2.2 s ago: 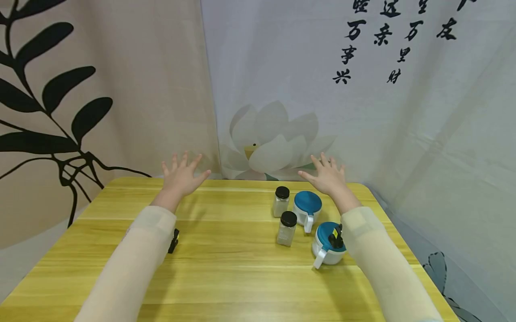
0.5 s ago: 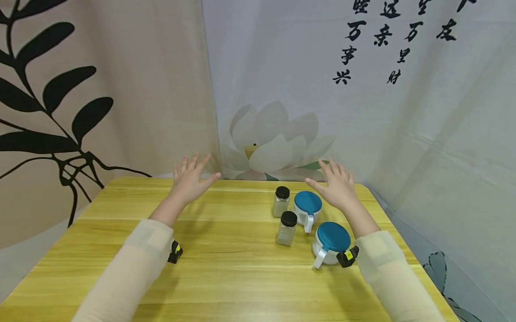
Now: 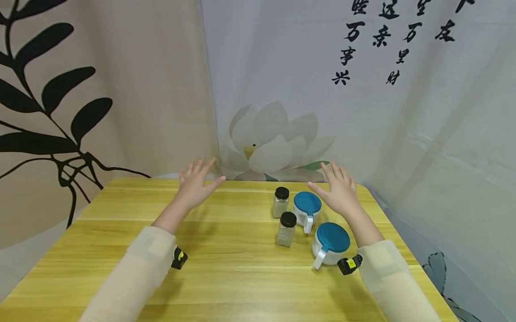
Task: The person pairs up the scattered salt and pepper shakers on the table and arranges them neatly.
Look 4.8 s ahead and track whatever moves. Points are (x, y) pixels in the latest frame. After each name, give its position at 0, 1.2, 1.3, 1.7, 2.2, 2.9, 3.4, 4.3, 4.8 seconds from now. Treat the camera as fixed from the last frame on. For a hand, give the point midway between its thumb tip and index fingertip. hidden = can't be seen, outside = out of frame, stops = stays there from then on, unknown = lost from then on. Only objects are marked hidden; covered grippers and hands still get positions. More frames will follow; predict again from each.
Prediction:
left hand: (215, 167) (228, 175) unknown

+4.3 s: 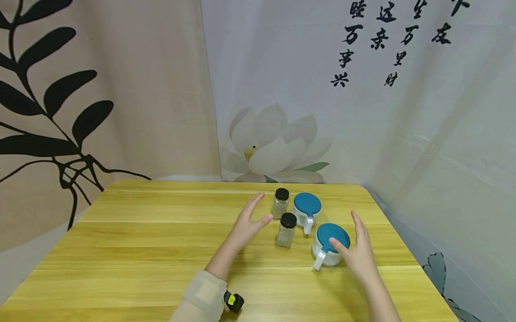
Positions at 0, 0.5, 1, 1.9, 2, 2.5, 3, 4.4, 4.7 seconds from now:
left hand: (264, 202) (267, 207) (271, 210) (281, 216) (281, 216) (283, 217) (284, 217) stops
right hand: (337, 223) (336, 227) (333, 231) (331, 235) (331, 235) stops

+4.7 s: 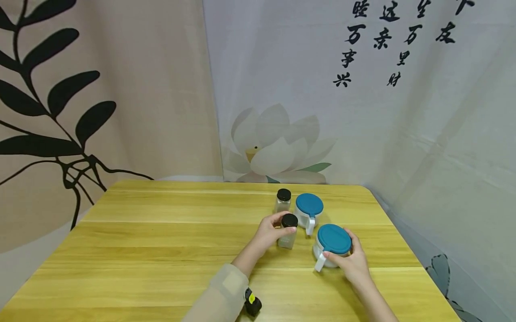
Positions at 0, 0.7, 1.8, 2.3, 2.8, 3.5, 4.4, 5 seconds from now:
glass shaker with black cap: (288, 232) (286, 233) (283, 231) (279, 231) (272, 229) (260, 228) (247, 227) (236, 227)
white seasoning jar with blue lid: (332, 246) (331, 247) (328, 243) (324, 239) (318, 236) (310, 233) (297, 227) (287, 226)
left hand: (289, 221) (288, 221) (284, 220) (280, 219) (272, 218) (260, 217) (247, 216) (236, 216)
right hand: (331, 239) (330, 239) (326, 235) (321, 231) (315, 228) (306, 225) (293, 221) (283, 219)

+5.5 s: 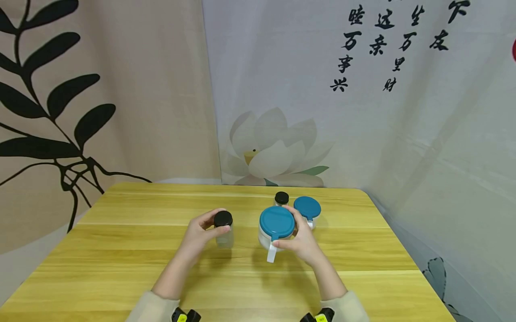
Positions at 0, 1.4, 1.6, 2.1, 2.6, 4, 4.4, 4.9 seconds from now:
glass shaker with black cap: (224, 230) (199, 236) (196, 237) (191, 238) (188, 239) (183, 245) stops
white seasoning jar with blue lid: (277, 229) (252, 233) (249, 233) (240, 237) (234, 240) (221, 246) (220, 248) (216, 251)
left hand: (223, 219) (196, 224) (193, 224) (188, 226) (185, 228) (181, 235) stops
right hand: (273, 222) (248, 225) (245, 225) (235, 230) (230, 233) (216, 239) (215, 241) (212, 245)

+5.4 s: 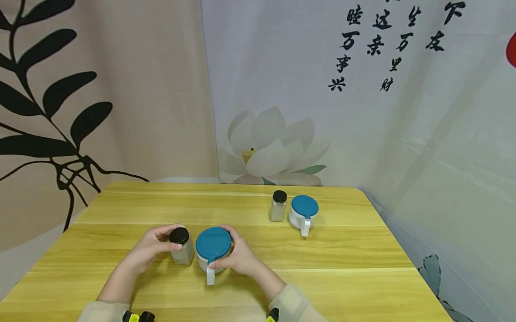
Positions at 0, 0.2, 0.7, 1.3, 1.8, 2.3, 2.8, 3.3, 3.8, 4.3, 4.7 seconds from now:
left hand: (180, 236) (180, 237) (181, 237) (180, 237) (181, 236) (181, 233) (180, 228) (177, 223) (172, 214) (173, 211) (179, 211)
right hand: (210, 243) (209, 244) (208, 244) (208, 243) (209, 242) (211, 241) (212, 239) (216, 234) (220, 231) (224, 229) (228, 228)

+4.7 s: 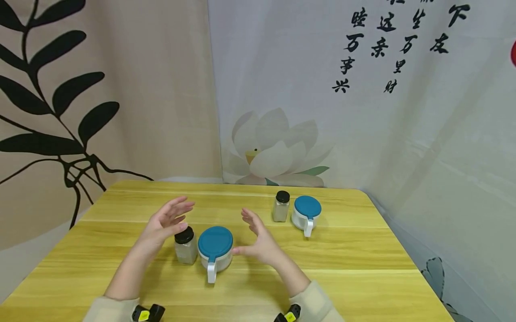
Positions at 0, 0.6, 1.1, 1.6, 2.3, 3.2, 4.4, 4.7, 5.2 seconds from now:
left hand: (183, 210) (188, 211) (198, 212) (210, 210) (224, 209) (243, 206) (263, 204) (265, 203) (267, 203)
right hand: (232, 227) (244, 228) (256, 227) (271, 222) (283, 215) (300, 206) (318, 201) stops

